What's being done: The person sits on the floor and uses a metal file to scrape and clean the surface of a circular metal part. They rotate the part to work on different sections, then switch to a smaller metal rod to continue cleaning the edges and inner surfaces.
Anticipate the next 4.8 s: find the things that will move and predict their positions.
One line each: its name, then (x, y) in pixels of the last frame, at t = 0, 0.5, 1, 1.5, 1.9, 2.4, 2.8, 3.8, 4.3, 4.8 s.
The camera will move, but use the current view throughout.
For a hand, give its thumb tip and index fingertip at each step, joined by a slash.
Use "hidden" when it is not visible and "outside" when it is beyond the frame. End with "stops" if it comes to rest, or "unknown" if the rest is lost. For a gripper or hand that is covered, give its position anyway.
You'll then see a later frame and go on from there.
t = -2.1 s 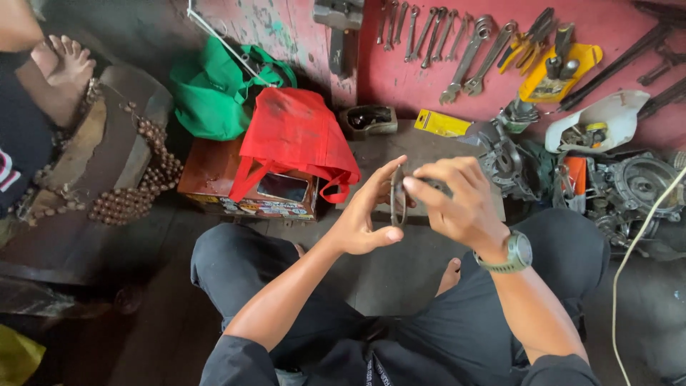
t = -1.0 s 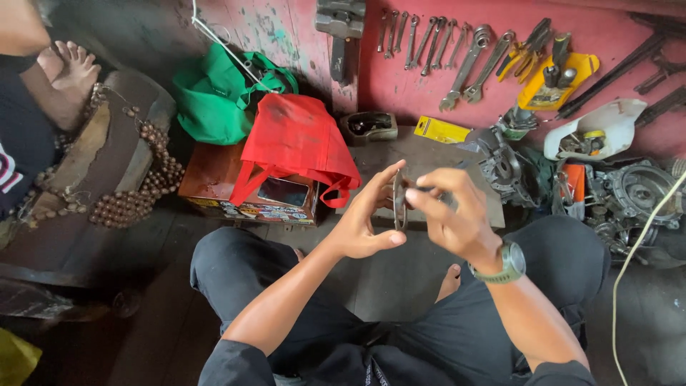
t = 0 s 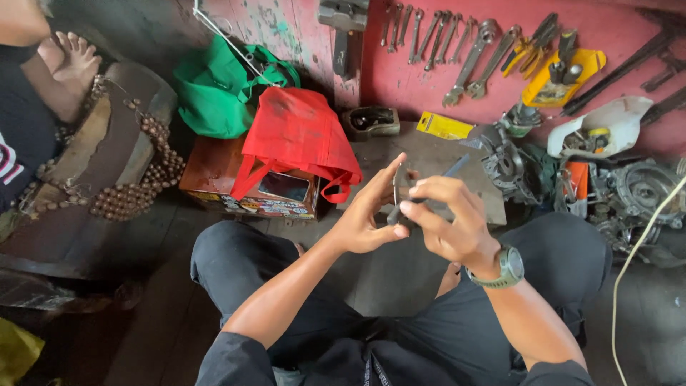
metal file: (429, 188) (435, 184) (436, 179) (432, 187) (441, 179) (442, 175) (435, 183) (435, 183) (433, 191) (423, 198)
left hand: (409, 237)/(401, 156) (408, 239)/(401, 155) (406, 238)/(399, 155) (411, 243)/(401, 155) (411, 246)/(401, 158) (413, 248)/(403, 156) (411, 242)/(404, 156) (401, 247)/(401, 158) (398, 247)/(406, 162) (394, 245)/(405, 162)
right hand: (418, 201)/(397, 203) (415, 199)/(401, 198) (423, 189)/(405, 189) (416, 200)/(402, 200) (418, 195)/(404, 194) (428, 186)/(413, 185) (416, 199)/(402, 200) (414, 202)/(402, 199) (414, 207)/(403, 207) (404, 213)/(389, 211)

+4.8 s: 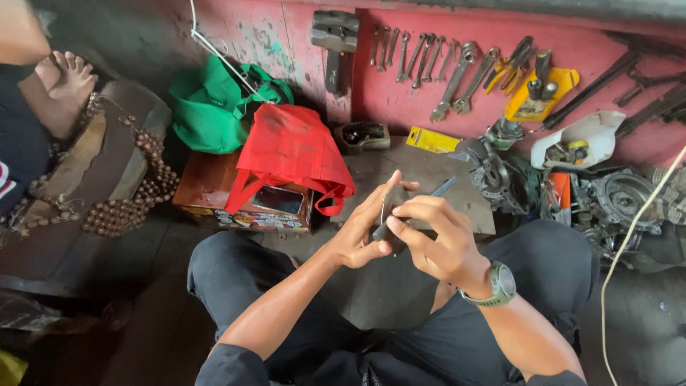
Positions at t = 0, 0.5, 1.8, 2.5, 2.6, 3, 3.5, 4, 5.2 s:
circular metal ring plate: (392, 214) (397, 219) (402, 224) (400, 220) stops
metal file: (416, 207) (430, 197) (430, 187) (426, 200) (433, 194) (424, 204) (425, 203) stops
left hand: (389, 253)/(398, 173) (394, 255)/(401, 176) (399, 263)/(402, 176) (399, 257)/(404, 173) (401, 260)/(402, 174) (400, 263)/(401, 178) (399, 260)/(401, 177) (396, 258)/(399, 176) (397, 254)/(399, 173)
right hand: (398, 221)/(384, 219) (406, 210)/(398, 211) (417, 202)/(403, 201) (402, 214)/(395, 216) (411, 205)/(401, 204) (404, 220)/(392, 219) (403, 219)/(393, 222) (408, 219)/(400, 222) (412, 215)/(400, 218)

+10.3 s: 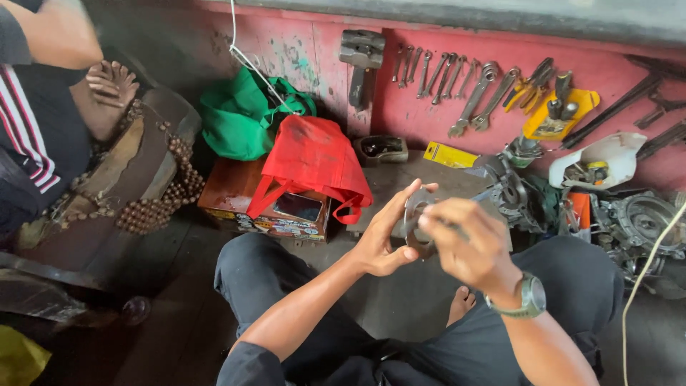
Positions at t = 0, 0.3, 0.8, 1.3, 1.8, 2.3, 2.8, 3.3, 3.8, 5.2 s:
left hand: (411, 260)/(416, 178) (412, 260)/(413, 176) (413, 259)/(411, 176) (416, 261)/(411, 177) (420, 261)/(411, 174) (419, 267)/(410, 174) (420, 261)/(403, 170) (421, 264)/(404, 171) (423, 267)/(405, 173) (417, 277)/(413, 178)

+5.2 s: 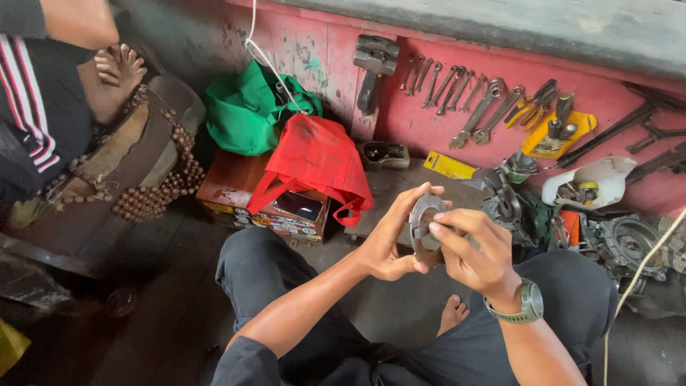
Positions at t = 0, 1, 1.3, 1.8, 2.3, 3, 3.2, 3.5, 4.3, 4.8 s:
metal file: (452, 229) (460, 232) (462, 231) (463, 232) (463, 238) (467, 239) (466, 242) (466, 239) (463, 228) (460, 236)
left hand: (428, 280)/(430, 182) (433, 272)/(432, 181) (432, 274)/(431, 182) (433, 282)/(433, 184) (433, 283)/(434, 184) (436, 279)/(436, 191) (434, 273)/(435, 187) (438, 269)/(434, 180) (425, 269)/(436, 185) (434, 262)/(435, 184)

